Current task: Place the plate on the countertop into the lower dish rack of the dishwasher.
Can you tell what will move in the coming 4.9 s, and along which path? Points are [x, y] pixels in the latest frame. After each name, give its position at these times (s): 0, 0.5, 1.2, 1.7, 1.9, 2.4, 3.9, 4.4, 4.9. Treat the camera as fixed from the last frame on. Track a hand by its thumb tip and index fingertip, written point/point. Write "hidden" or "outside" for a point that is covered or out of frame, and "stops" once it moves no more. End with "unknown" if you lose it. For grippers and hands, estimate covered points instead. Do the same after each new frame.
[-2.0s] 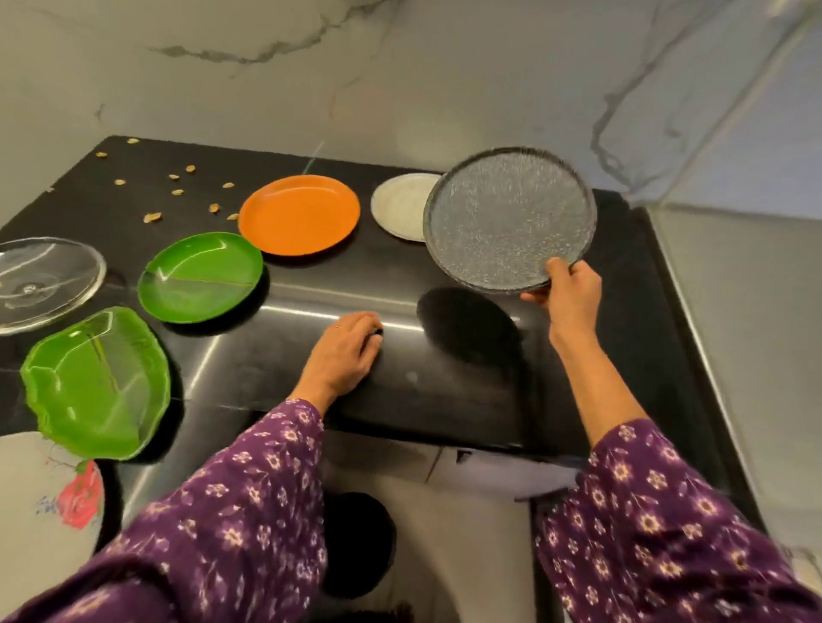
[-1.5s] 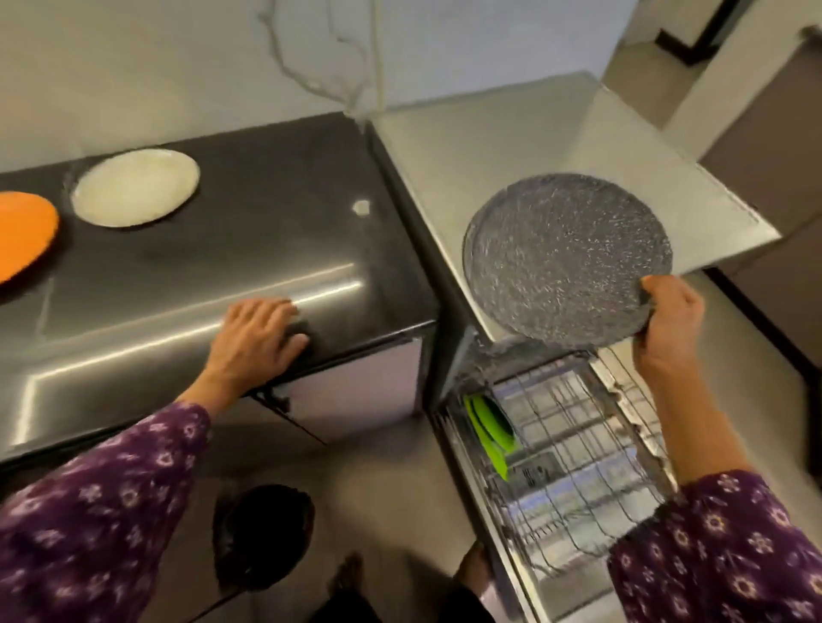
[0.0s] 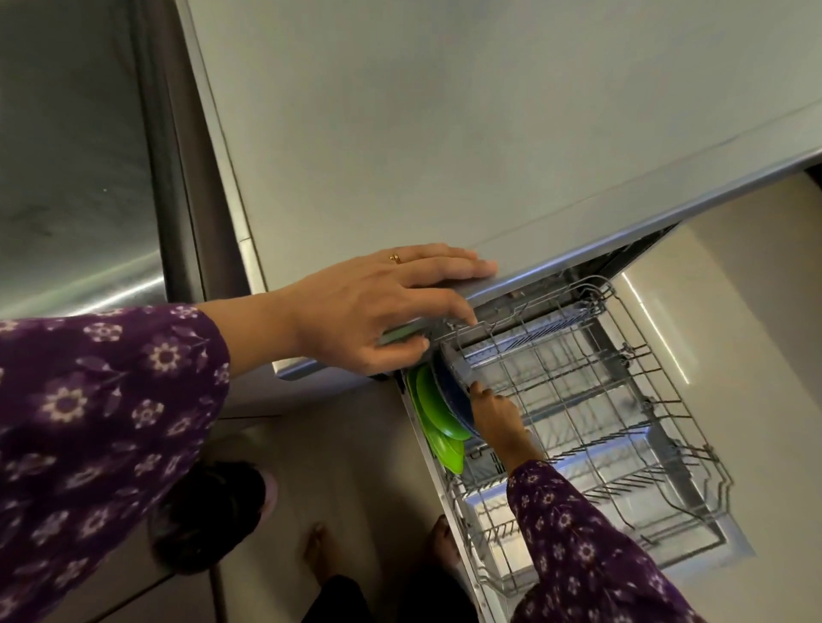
gray speckled plate: [460, 372] [461, 383] [467, 371] [475, 382] [480, 384] [480, 385] hidden hidden hidden
left hand: [427, 335]/[471, 311] [427, 335]/[468, 316] [425, 332]/[466, 316] [423, 332]/[462, 314] [420, 328]/[462, 313] [425, 319]/[464, 315] outside outside outside
right hand: [485, 416]/[486, 397] [475, 436]/[475, 417] [482, 419]/[485, 405] [490, 391]/[490, 391] [484, 437]/[490, 422] [471, 423]/[491, 402] outside outside outside

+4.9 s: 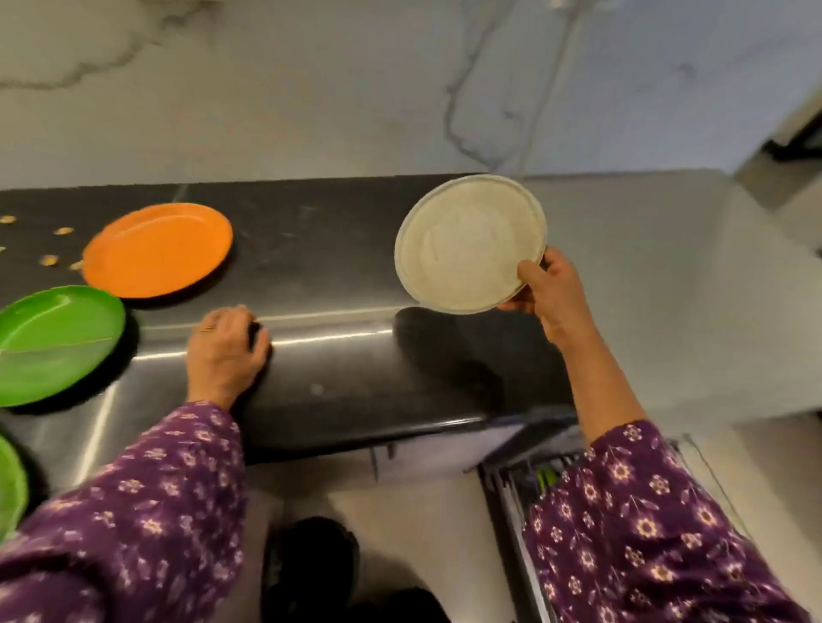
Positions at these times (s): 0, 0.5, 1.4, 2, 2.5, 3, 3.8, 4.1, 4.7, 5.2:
small cream plate: [470, 244] [784, 451] [619, 472] [599, 472] [592, 477] [627, 487] [613, 489] stops
left hand: [258, 331]/[246, 334] [615, 352]/[601, 339] [759, 406]/[749, 380] [744, 402]/[742, 378] [744, 401]/[742, 377] [744, 401]/[746, 378] [638, 400]/[624, 388] [306, 380]/[298, 381] [201, 363]/[193, 354] [200, 361]/[194, 346]
right hand: [517, 265]/[517, 244] outside [671, 494]/[664, 479] [635, 502]/[634, 493] [627, 514]/[627, 498] [669, 489]/[661, 487] [577, 505]/[569, 505] [438, 429]/[426, 428] [240, 288]/[243, 304] [195, 258]/[202, 244]

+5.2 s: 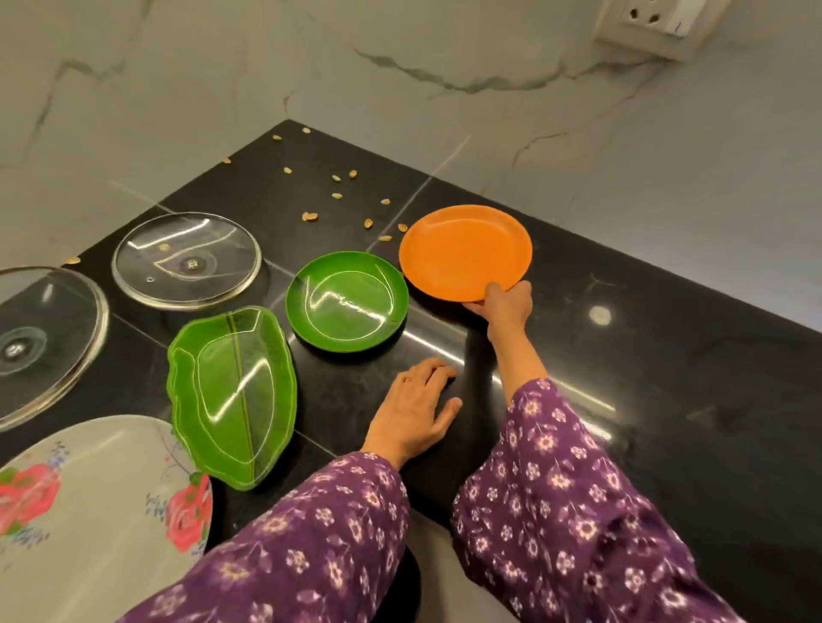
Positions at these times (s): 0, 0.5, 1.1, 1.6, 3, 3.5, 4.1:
orange plate: [465, 253] [720, 374] outside outside outside outside outside
left hand: [458, 399]/[452, 375] [460, 405]/[450, 390] outside outside outside outside [519, 455]/[494, 438]
right hand: [491, 291]/[502, 280] [755, 476]/[785, 480] unknown

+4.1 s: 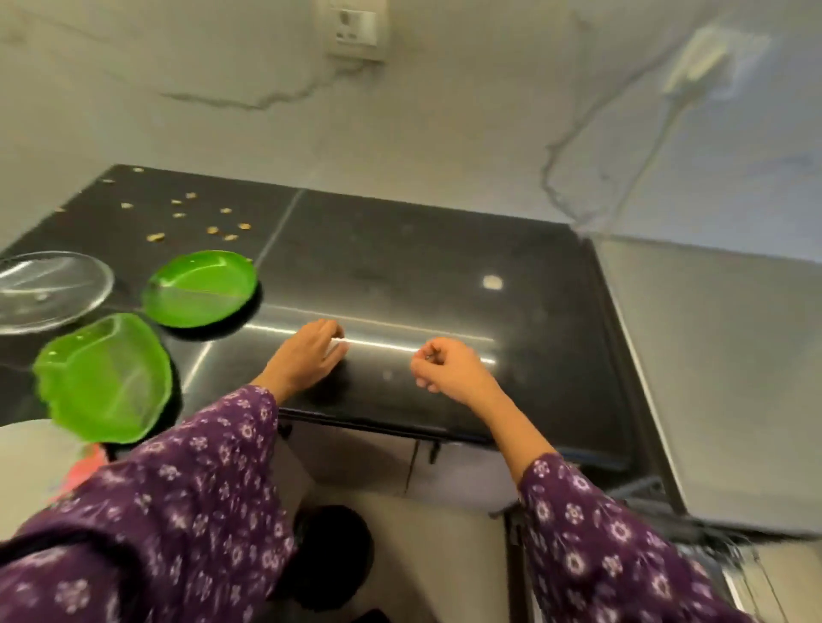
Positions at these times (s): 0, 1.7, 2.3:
round green plate: [200, 288] [763, 475] outside
left hand: [346, 342]/[335, 344] [481, 323]/[469, 319] outside
right hand: [414, 368]/[417, 369] [802, 534]/[810, 498] outside

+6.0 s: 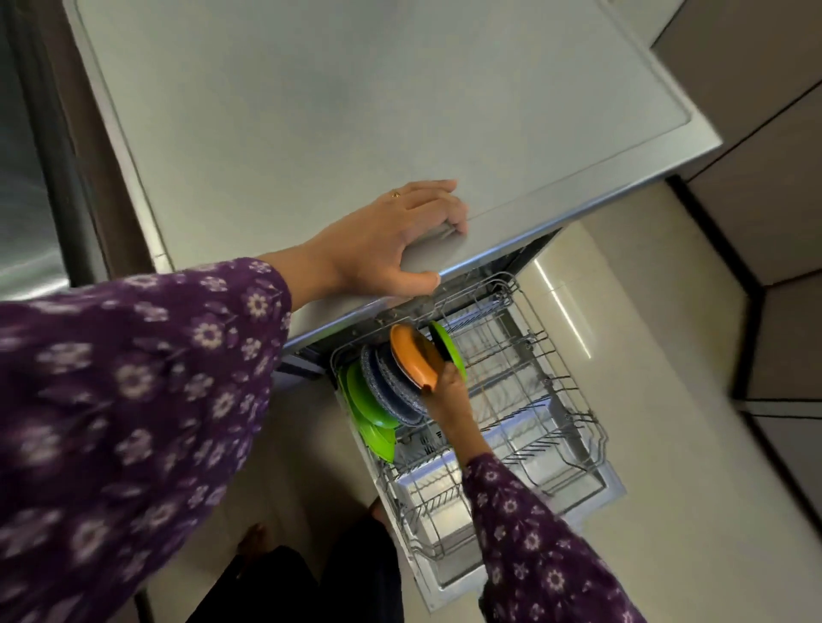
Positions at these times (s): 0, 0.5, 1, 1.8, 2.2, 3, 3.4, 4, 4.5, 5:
green leaf-shaped plate: hidden hidden hidden outside outside [617, 424] [538, 374] [480, 322] [462, 331] [469, 348]
left hand: [439, 275]/[459, 231] [146, 371]/[164, 313] outside outside outside [345, 362]/[354, 309] [501, 280]/[538, 238] [493, 254]/[534, 227] [489, 253]/[527, 225] [492, 253]/[534, 226]
right hand: [428, 389]/[445, 368] [211, 453]/[232, 435] outside outside outside [669, 492]/[679, 503] [567, 394]/[564, 387] [496, 344]/[493, 336] [477, 349]/[475, 347] [487, 360]/[494, 347]

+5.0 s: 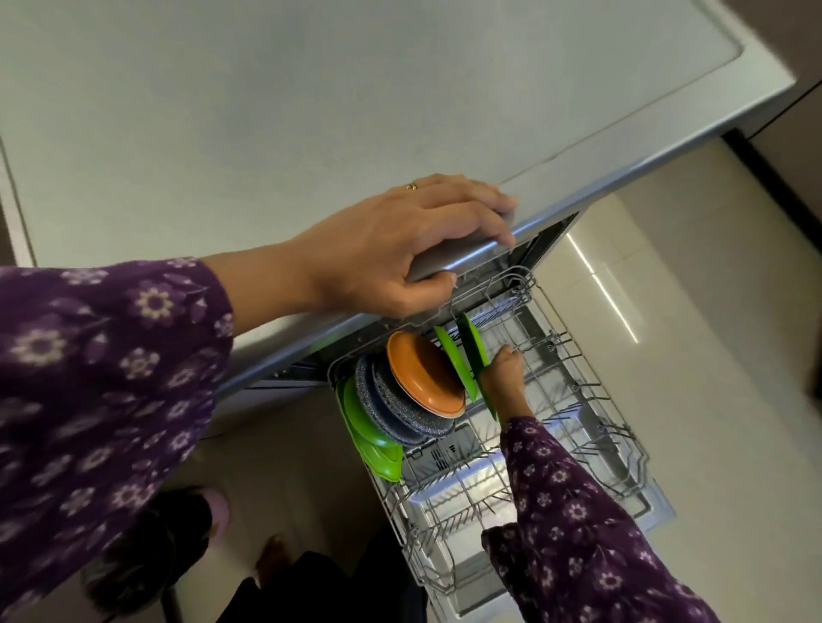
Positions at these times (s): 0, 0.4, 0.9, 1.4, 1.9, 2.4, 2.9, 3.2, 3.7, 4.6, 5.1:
white plate with pink roses: outside outside outside outside outside outside outside outside [624, 414] [522, 322] [512, 337]
left hand: [448, 272]/[503, 232] [430, 253]/[440, 234] outside outside outside outside outside outside [386, 407]/[404, 361] [449, 277]/[470, 257] [451, 281]/[472, 252]
right hand: [494, 374]/[503, 358] [391, 415]/[400, 425] outside outside outside outside outside outside [758, 568]/[760, 556] [546, 351]/[548, 342] [532, 363]/[533, 353]

